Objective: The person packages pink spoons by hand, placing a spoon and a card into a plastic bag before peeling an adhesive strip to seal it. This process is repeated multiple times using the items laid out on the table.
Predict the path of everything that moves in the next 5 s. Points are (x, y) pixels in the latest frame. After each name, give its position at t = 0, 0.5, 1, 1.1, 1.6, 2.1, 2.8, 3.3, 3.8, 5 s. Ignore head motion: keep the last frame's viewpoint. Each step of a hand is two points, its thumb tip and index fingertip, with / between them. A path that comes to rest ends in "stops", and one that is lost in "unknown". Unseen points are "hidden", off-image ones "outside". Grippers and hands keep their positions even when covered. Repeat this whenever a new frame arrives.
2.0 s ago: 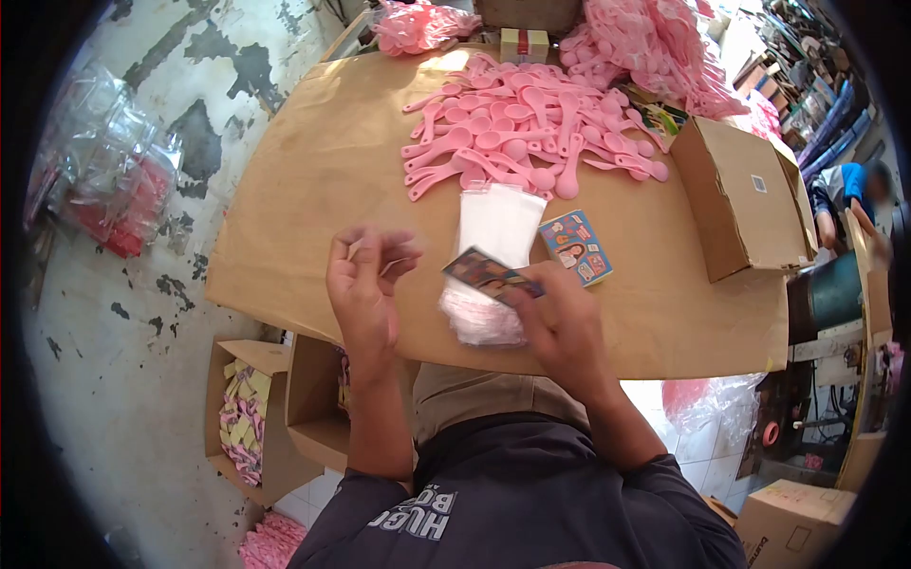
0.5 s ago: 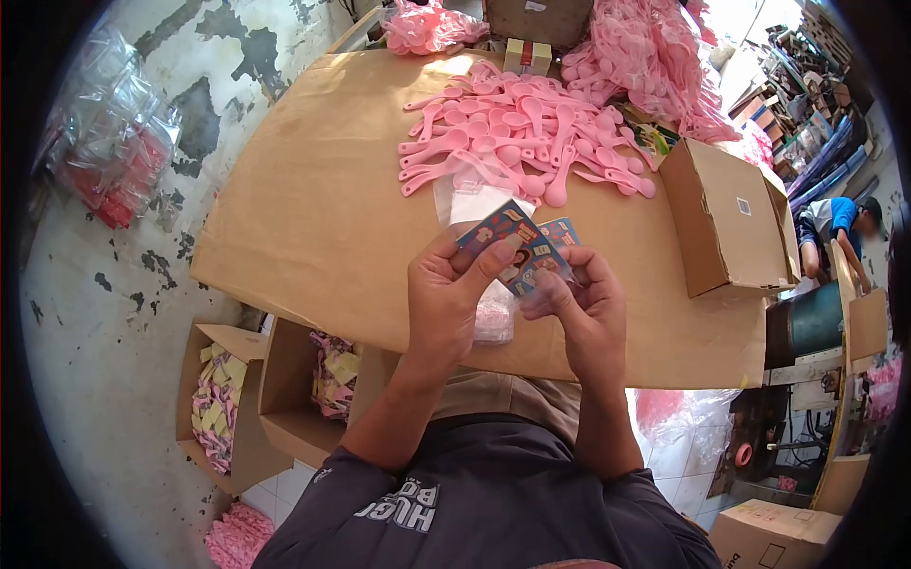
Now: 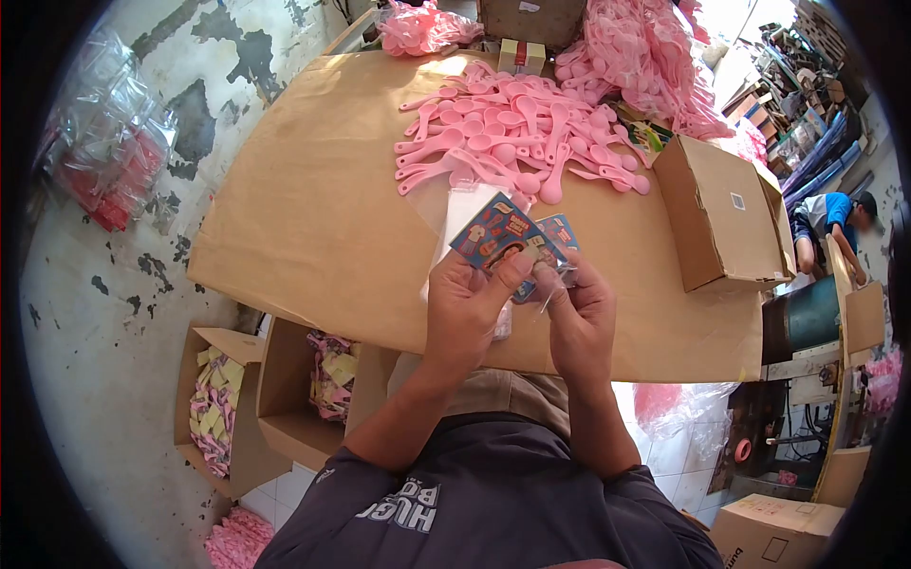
blue picture card: (507, 248) (472, 264) (364, 261) (367, 265) (353, 268) (371, 260) (380, 236) (424, 247) (411, 247) (475, 265)
clear plastic bag: (498, 245) (485, 274) (381, 268) (382, 271) (371, 275) (387, 268) (393, 240) (438, 254) (429, 255) (484, 277)
pink plastic spoon: hidden hidden hidden hidden hidden (624, 213) (627, 239) (521, 296) (544, 302) (492, 287)
pink plastic spoon: hidden hidden hidden hidden (608, 203) (623, 263) stops
left hand: (526, 255)/(511, 203) (476, 230)/(476, 175) (340, 220)/(353, 196) (338, 225)/(351, 201) (325, 232)/(339, 210) (342, 222)/(356, 203) (344, 203)/(356, 181) (386, 213)/(413, 181) (368, 216)/(393, 179) (441, 223)/(474, 201)
right hand: (543, 267)/(539, 245) (507, 283)/(526, 278) (599, 199)/(608, 181) (602, 178)/(613, 152) (597, 211)/(600, 174) (620, 222)/(626, 205) (634, 246)/(631, 244) (543, 299)/(546, 287) (570, 300)/(570, 287) (536, 327)/(543, 293)

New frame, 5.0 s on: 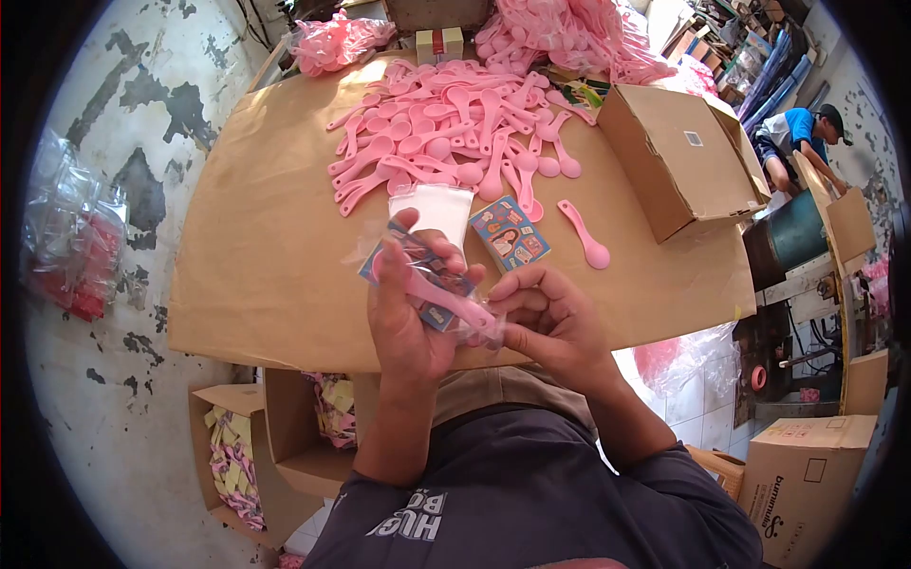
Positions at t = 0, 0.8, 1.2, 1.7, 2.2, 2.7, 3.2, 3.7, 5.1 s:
blue picture card: (419, 277) (454, 270) (425, 259) (495, 304) (514, 305) (521, 329) (521, 325) (522, 331) (502, 299)
clear plastic bag: (430, 287) (460, 281) (443, 276) (543, 334) (535, 274) (539, 319) (540, 302) (539, 308) (508, 294)
pink plastic spoon: (441, 296) (450, 267) (421, 250) (510, 286) (523, 264) (538, 289) (539, 288) (534, 301) (507, 266)
left hand: (372, 244)/(403, 211) (437, 235)/(459, 208) (403, 219)/(431, 194) (459, 238)/(502, 216) (511, 267)/(510, 238) (537, 287)/(531, 237) (536, 292)/(524, 227) (535, 300)/(519, 234) (504, 270)/(507, 253)
right hand: (497, 326)/(498, 288) (509, 310)/(530, 272) (537, 321)/(539, 305) (528, 303)/(511, 294) (525, 286)/(539, 231) (580, 226)/(579, 215) (555, 240)/(560, 216) (623, 205)/(630, 194) (546, 270)/(538, 255)

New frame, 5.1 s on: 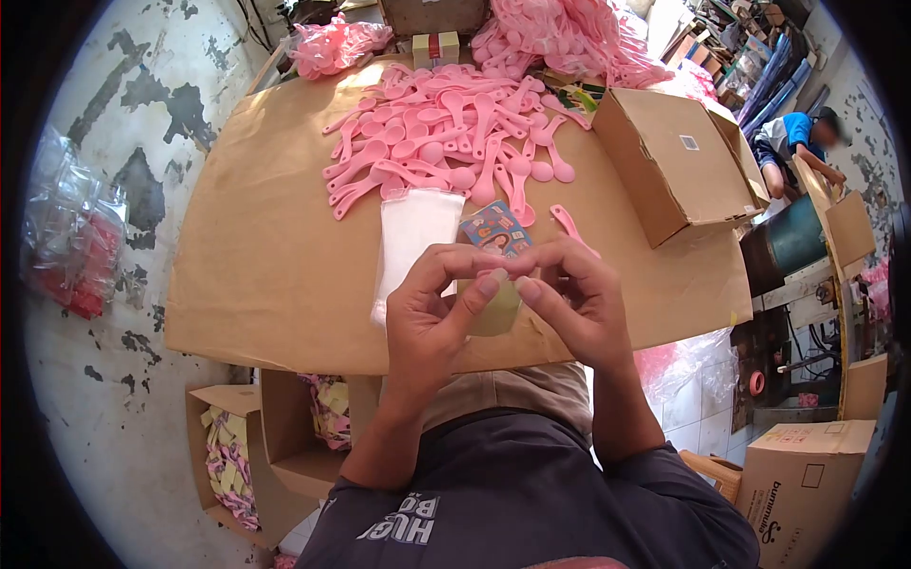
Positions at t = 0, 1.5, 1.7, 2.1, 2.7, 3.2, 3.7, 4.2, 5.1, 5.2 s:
blue picture card: (488, 303) (410, 275) (320, 257) (327, 264) (318, 271) stops
clear plastic bag: (488, 299) (428, 286) (330, 259) (327, 262) (307, 272) stops
pink plastic spoon: (490, 270) (416, 276) (321, 256) (313, 257) (309, 268) stops
blue picture card: (497, 230) (497, 230) (497, 230) (501, 237) (523, 207) (504, 235) (483, 262) (494, 259) (464, 254) (467, 257)
clear plastic bag: hidden hidden hidden (420, 267) (402, 267) (371, 291) (402, 256) (435, 258) (450, 244) (453, 247)
left hand: (490, 274)/(493, 258) (415, 288)/(413, 255) (315, 269)/(317, 243) (342, 259)/(339, 253) (368, 250)/(365, 251) (342, 242)/(346, 234) (390, 236)/(383, 220) (422, 237)/(427, 211) (479, 260)/(481, 232) (480, 261)/(480, 229)
right hand: (532, 275)/(525, 260) (543, 263)/(552, 248) (544, 247)/(557, 236) (511, 245)/(540, 235) (542, 216)/(547, 221) (533, 247)/(528, 240) (507, 275)/(501, 266) (519, 268)/(511, 259) (498, 268)/(497, 264) (497, 267)/(490, 262)

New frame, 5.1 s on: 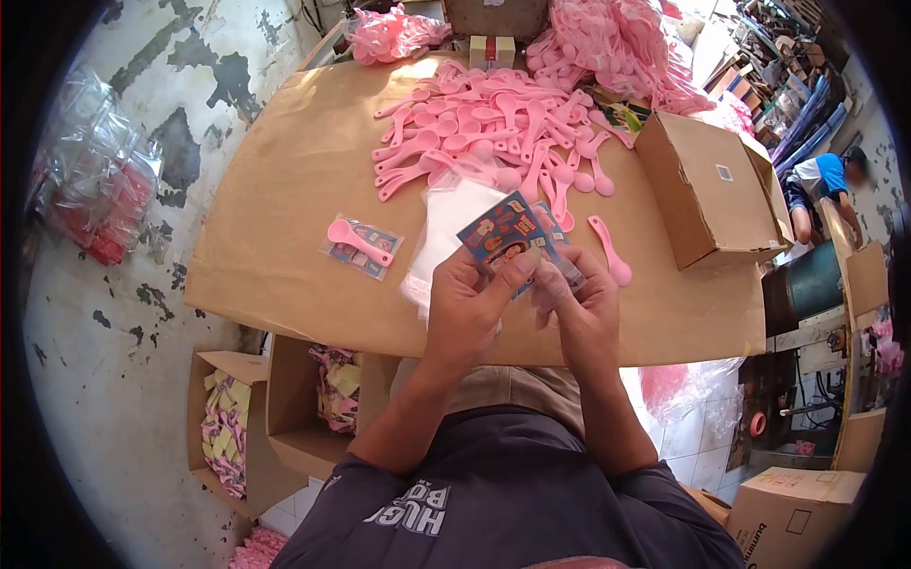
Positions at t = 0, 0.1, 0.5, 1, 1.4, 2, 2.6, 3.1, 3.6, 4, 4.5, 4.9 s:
pink plastic spoon: (611, 250) (611, 250) (611, 250) (611, 250) (611, 250) (595, 234) (565, 258) (518, 269) (482, 240) (491, 235) (455, 232) (565, 268)
blue picture card: (512, 245) (515, 247) (498, 268) (483, 263) (463, 249) (389, 238) (401, 229) (434, 233) (485, 252) (498, 250) (460, 247) (569, 271)
clear plastic bag: (498, 235) (501, 237) (509, 275) (499, 276) (463, 252) (397, 238) (418, 228) (452, 234) (489, 256) (504, 262) (476, 264) (598, 283)
left hand: (526, 252)/(529, 227) (527, 253)/(529, 224) (492, 230)/(482, 162) (478, 224)/(488, 183) (458, 212)/(470, 191) (359, 205)/(371, 180) (349, 208)/(365, 170) (387, 213)/(405, 166) (447, 202)/(480, 178) (489, 213)/(518, 190) (454, 203)/(480, 179) (475, 210)/(511, 190)
right hand: (542, 263)/(540, 260) (541, 262)/(534, 257) (517, 280)/(532, 285) (503, 277)/(522, 268) (520, 283)/(543, 266) (600, 234)/(598, 218) (611, 251)/(614, 239) (573, 270)/(575, 262) (530, 288)/(547, 267) (520, 299)/(559, 249) (564, 283)/(565, 255) (574, 283)/(580, 248)

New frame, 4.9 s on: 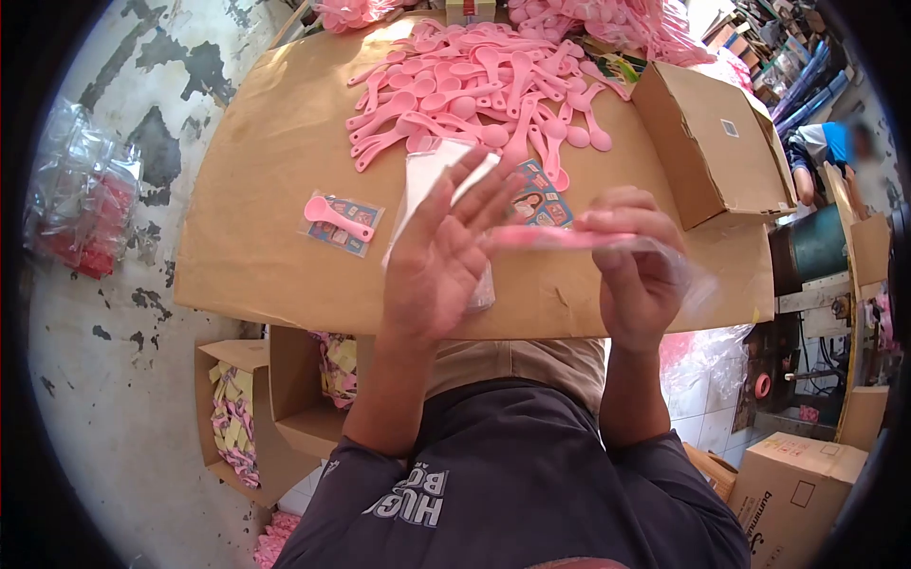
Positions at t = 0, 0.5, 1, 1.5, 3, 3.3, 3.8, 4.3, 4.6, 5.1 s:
pink plastic spoon: (558, 238) (514, 310) (523, 277) (531, 245) (528, 301) (541, 318) (539, 235) (324, 186) stops
blue picture card: (562, 243) (520, 266) (540, 279) (524, 287) (527, 266) (536, 273) (547, 258) (330, 190) stops
clear plastic bag: (598, 253) (521, 254) (542, 254) (529, 268) (528, 262) (537, 273) (550, 257) (329, 189) stops
blue picture card: (535, 198) (535, 198) (535, 198) (535, 198) (535, 198) (535, 198) (535, 198) (535, 198) (531, 193) (569, 169)
clear plastic bag: hidden hidden hidden hidden hidden hidden hidden (441, 221) (439, 219) (416, 223)
left hand: (450, 176)/(493, 149) (528, 226)/(527, 183) (550, 259)/(549, 184) (538, 247)/(528, 190) (495, 235)/(502, 218) (489, 246)/(496, 235) (520, 266)/(526, 231) (315, 218)/(317, 191) (415, 204)/(397, 204) (382, 193)/(378, 202)
right hand: (570, 255)/(575, 214) (576, 213)/(601, 181) (576, 196)/(583, 179) (633, 196)/(641, 175) (566, 228)/(557, 221) (581, 239)/(569, 240) (571, 240)/(594, 191) (552, 206)/(573, 189) (546, 206)/(574, 201) (577, 182)/(588, 187)

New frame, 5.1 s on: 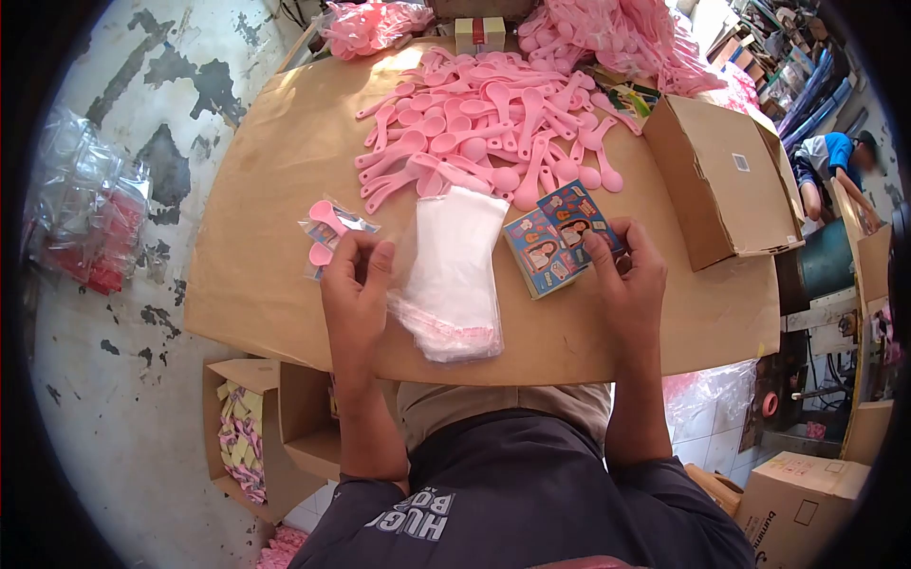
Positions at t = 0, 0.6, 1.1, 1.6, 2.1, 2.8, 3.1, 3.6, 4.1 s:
blue picture card: (581, 225) (512, 273) (475, 292) (505, 294) (508, 299) (489, 264) (466, 299) (415, 291) (400, 317)
clear plastic bag: (427, 277) (389, 296) (385, 271) (409, 275) (469, 284) (486, 274) (480, 311) (431, 302) (412, 328)
left hand: (393, 243)/(389, 251) (371, 246)/(374, 241) (404, 249)/(407, 228) (428, 253)/(432, 233) (479, 268)/(480, 242) (511, 294)/(514, 261) (462, 270)/(423, 188) (407, 258)/(422, 210) (380, 287)/(397, 246)
right hand: (588, 234)/(599, 238) (535, 280)/(538, 263) (502, 296)/(501, 289) (531, 297)/(526, 292) (529, 307)/(525, 300) (526, 281)/(518, 273) (510, 302)/(508, 295) (497, 311)/(514, 290) (568, 202)/(574, 193)

